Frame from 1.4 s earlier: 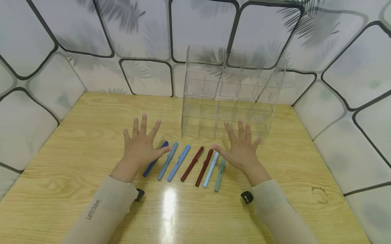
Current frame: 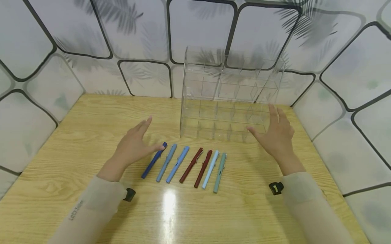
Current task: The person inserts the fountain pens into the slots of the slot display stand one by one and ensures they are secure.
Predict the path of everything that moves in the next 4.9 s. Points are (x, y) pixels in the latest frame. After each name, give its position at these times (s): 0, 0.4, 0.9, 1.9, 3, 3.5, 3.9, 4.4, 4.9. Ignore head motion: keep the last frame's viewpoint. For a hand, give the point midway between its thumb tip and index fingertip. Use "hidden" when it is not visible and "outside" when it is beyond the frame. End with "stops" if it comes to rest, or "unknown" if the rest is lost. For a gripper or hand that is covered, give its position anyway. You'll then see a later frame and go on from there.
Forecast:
dark blue fountain pen: (154, 161) (154, 161) (154, 161) (154, 160) (154, 142) (162, 120) (172, 97) (187, 72) (199, 63)
left hand: (158, 131) (157, 140) (159, 149) (159, 155) (156, 136) (163, 117) (170, 93) (183, 66) (195, 56)
right hand: (259, 115) (270, 110) (275, 109) (268, 114) stops

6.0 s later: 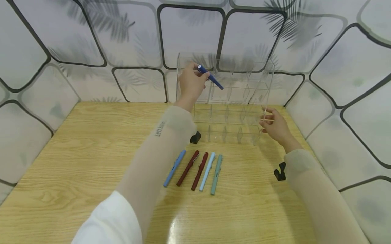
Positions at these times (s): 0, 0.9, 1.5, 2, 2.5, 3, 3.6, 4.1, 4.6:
dark blue fountain pen: (210, 77) (215, 83) stops

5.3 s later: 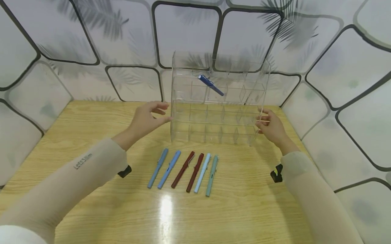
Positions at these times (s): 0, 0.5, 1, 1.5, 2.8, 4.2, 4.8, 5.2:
gray-blue fountain pen: (158, 168) (158, 168) (158, 168) (153, 165) (153, 99) (182, 75) (189, 81) (193, 83)
left hand: (171, 112) (161, 146) (164, 156) (162, 155) (152, 89) (176, 71) (183, 75) (188, 77)

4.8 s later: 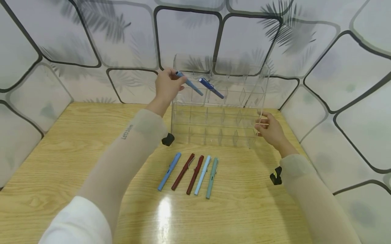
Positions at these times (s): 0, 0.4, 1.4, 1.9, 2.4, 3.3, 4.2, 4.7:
left hand: (184, 77) (189, 80) (185, 77) (184, 78) (175, 74) (169, 132) (177, 158) (174, 160)

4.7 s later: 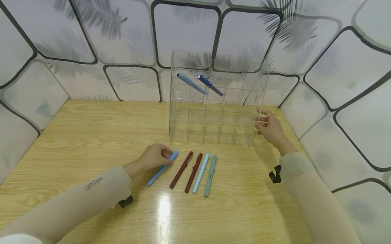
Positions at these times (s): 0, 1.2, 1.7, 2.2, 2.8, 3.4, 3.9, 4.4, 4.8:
bright blue fountain pen: (163, 169) (156, 110) (152, 79) (161, 75) (169, 80) (175, 81) stops
left hand: (173, 158) (151, 105) (144, 76) (154, 72) (162, 76) (171, 76) (172, 77) (168, 72) (168, 71)

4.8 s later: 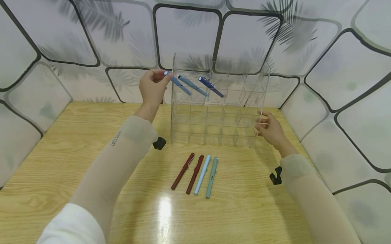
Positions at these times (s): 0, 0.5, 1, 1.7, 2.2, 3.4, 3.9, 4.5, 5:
dark red fountain pen: (183, 171) (183, 171) (183, 171) (183, 171) (183, 171) (183, 171) (183, 171) (179, 167) (180, 161)
left hand: (169, 73) (168, 72) (170, 73) (169, 73) (162, 80) (180, 155) (188, 163) (184, 162) (183, 153)

